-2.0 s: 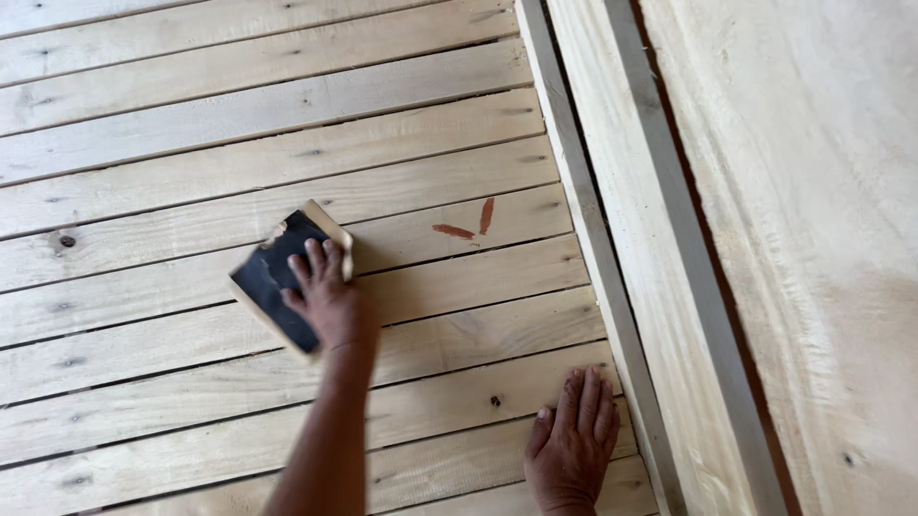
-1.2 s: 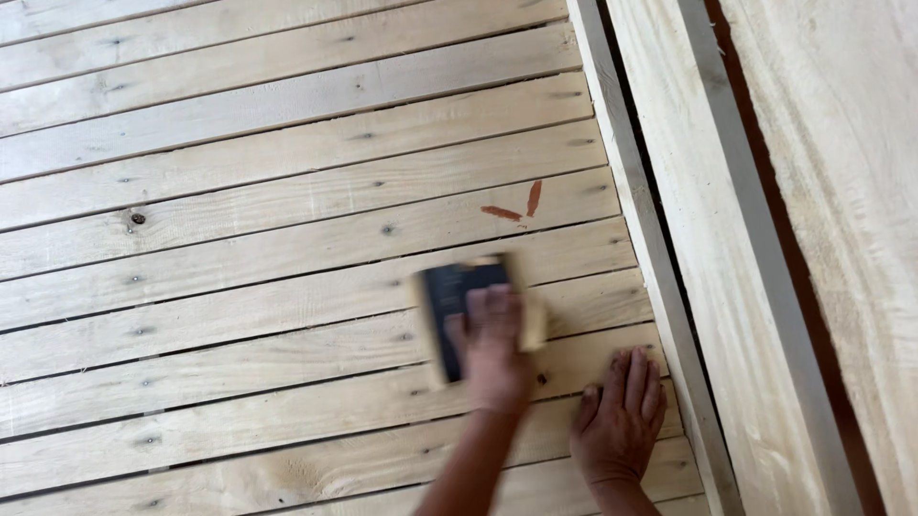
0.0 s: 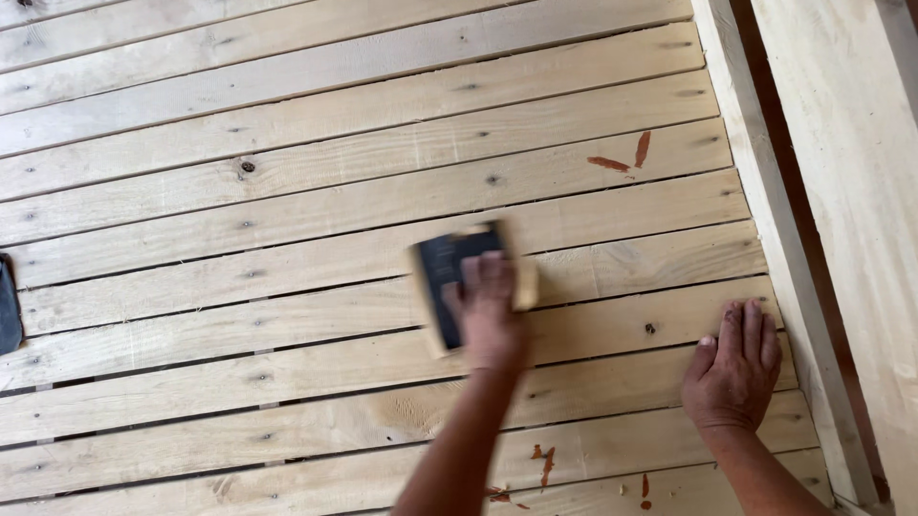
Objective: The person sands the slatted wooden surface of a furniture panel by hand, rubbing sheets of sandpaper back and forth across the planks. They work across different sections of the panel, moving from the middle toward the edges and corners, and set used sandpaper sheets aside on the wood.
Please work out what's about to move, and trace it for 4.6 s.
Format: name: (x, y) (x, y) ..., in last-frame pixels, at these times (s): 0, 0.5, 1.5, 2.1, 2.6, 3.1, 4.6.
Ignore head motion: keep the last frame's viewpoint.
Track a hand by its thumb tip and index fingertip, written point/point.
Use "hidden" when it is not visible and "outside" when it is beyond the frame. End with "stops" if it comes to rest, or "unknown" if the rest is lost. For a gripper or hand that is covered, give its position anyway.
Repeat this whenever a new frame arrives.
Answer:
black sandpaper sheet: (462, 281) (367, 307) (407, 342) (472, 310) (524, 322) (561, 326) (644, 321)
tan 3M sandpaper sheet: (469, 284) (376, 308) (409, 344) (473, 315) (525, 325) (561, 328) (650, 325)
left hand: (494, 309)/(499, 260) (422, 319)/(407, 272) (442, 378)/(448, 320) (505, 349)/(521, 300) (550, 362)/(577, 322) (582, 372)/(614, 335) (665, 365)/(694, 320)
right hand: (708, 337)/(734, 302) (710, 332)/(743, 301) (649, 375)/(708, 358) (644, 378)/(702, 360) (636, 383)/(691, 366) (634, 384)/(685, 366) (736, 435)/(741, 395)

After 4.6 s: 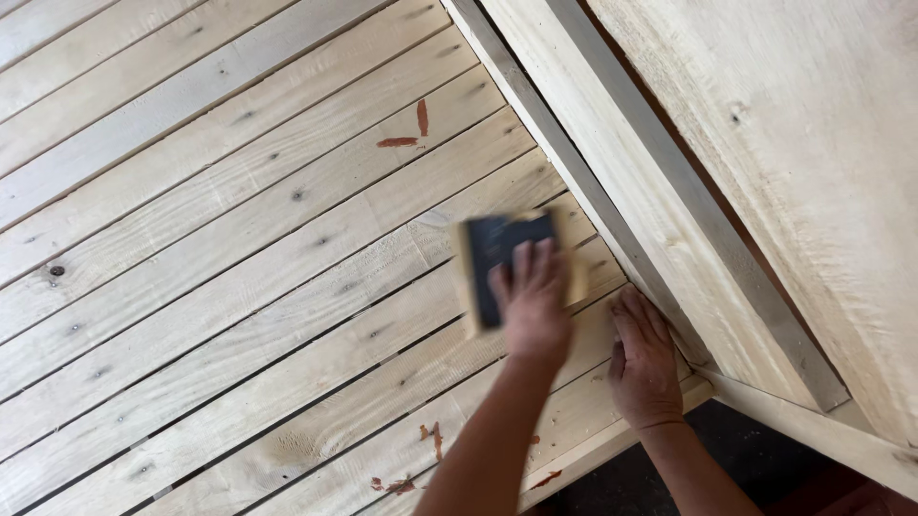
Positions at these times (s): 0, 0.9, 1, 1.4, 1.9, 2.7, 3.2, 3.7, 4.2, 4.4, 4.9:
black sandpaper sheet: (512, 268) (465, 377) (469, 382) (516, 370) (576, 358) (363, 414) (298, 448) (361, 411) (286, 438) (321, 463) (357, 464)
tan 3M sandpaper sheet: (518, 269) (465, 381) (470, 387) (517, 374) (579, 362) (363, 416) (305, 449) (368, 413) (290, 438) (325, 461) (359, 462)
left hand: (544, 301)/(552, 251) (487, 427)/(519, 384) (493, 433)/(526, 391) (520, 435)/(563, 396) (565, 448)/(603, 401) (424, 431)/(417, 385) (341, 479)/(340, 420) (383, 446)/(394, 393) (354, 449)/(314, 402) (375, 460)/(334, 413) (406, 474)/(373, 416)
right hand: (621, 339)/(614, 302) (643, 347)/(645, 309) (642, 345)/(644, 309) (656, 343)/(655, 314) (697, 346)/(665, 315) (661, 328)/(649, 307) (515, 309)/(530, 274) (527, 308)/(545, 273) (529, 300)/(548, 265) stops

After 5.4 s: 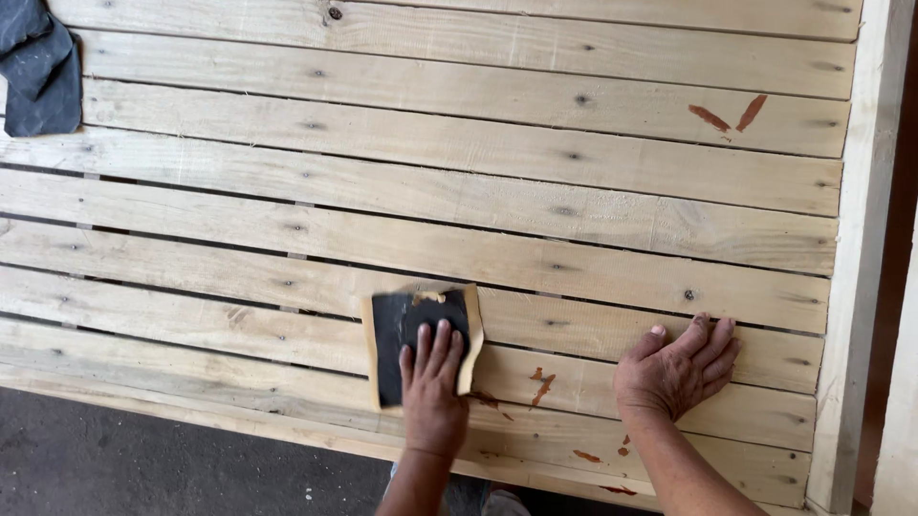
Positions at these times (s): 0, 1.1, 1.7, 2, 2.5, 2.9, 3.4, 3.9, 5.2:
black sandpaper sheet: (420, 345) (366, 276) (386, 299) (398, 294) (388, 271) (396, 305) (401, 310) (417, 307) (472, 282)
tan 3M sandpaper sheet: (422, 345) (369, 277) (391, 297) (401, 295) (389, 274) (399, 307) (404, 311) (419, 308) (476, 284)
left hand: (449, 372)/(450, 318) (421, 313)/(414, 269) (427, 334)/(425, 278) (440, 329)/(433, 279) (439, 310)/(426, 261) (425, 340)/(427, 289) (433, 338)/(433, 287) (441, 345)/(450, 294) (484, 318)/(493, 267)

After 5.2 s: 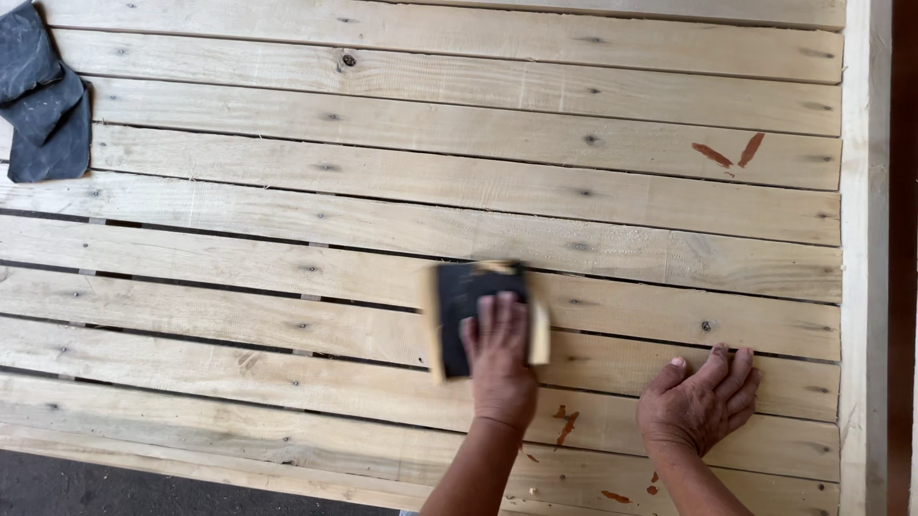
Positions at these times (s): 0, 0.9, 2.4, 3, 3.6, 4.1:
black sandpaper sheet: (482, 315) (525, 233) (316, 263) (461, 218) (306, 185) (457, 225)
tan 3M sandpaper sheet: (486, 318) (375, 271) hidden (464, 220) (304, 193) (463, 229)
left hand: (494, 352)/(502, 300) (541, 268)/(560, 225) (360, 277)/(348, 267) (498, 264)/(476, 206) (364, 214)/(355, 171) (458, 270)/(484, 220)
right hand: (675, 362)/(722, 345) (673, 368)/(719, 353) (670, 378)/(716, 364) (664, 381)/(712, 365) stops

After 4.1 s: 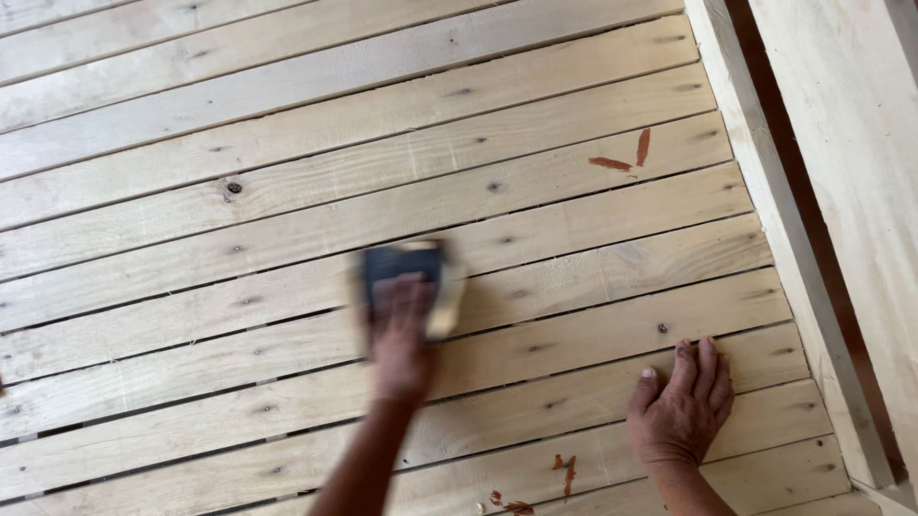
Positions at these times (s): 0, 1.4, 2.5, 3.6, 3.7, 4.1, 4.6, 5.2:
black sandpaper sheet: (402, 294) (354, 342) (361, 319) (578, 269) (466, 305) (612, 254) (460, 226) (461, 203)
tan 3M sandpaper sheet: (407, 298) (356, 347) (359, 324) (579, 274) (468, 309) (610, 262) (468, 231) (468, 209)
left hand: (419, 335)/(424, 282) (404, 360)/(388, 309) (416, 345)/(396, 300) (568, 328)/(588, 279) (484, 354)/(497, 301) (609, 309)/(626, 263) (488, 250)/(484, 201) (490, 222)/(486, 177)
right hand: (647, 372)/(684, 343) (639, 369)/(676, 340) (679, 301)/(729, 276) (674, 311)/(723, 287) stops

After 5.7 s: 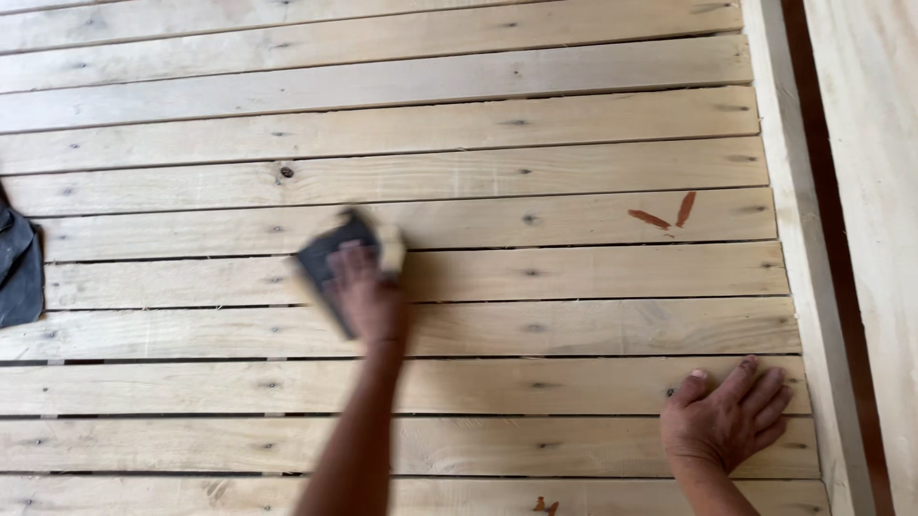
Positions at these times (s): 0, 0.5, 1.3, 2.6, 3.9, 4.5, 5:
black sandpaper sheet: (341, 269) (255, 299) (262, 304) (374, 282) (261, 261) (267, 231) (233, 270)
tan 3M sandpaper sheet: (347, 272) (261, 302) (273, 306) (376, 284) (263, 264) (270, 233) (238, 271)
left hand: (398, 278)/(374, 234) (314, 316)/(294, 274) (296, 326)/(279, 277) (366, 325)/(370, 279) (294, 301)/(281, 254) (297, 271)/(289, 225) (276, 303)/(251, 260)
right hand: (697, 373)/(754, 360) (726, 363)/(788, 353) (445, 327)/(502, 316) (463, 334)/(521, 323) (454, 333)/(512, 321) stops

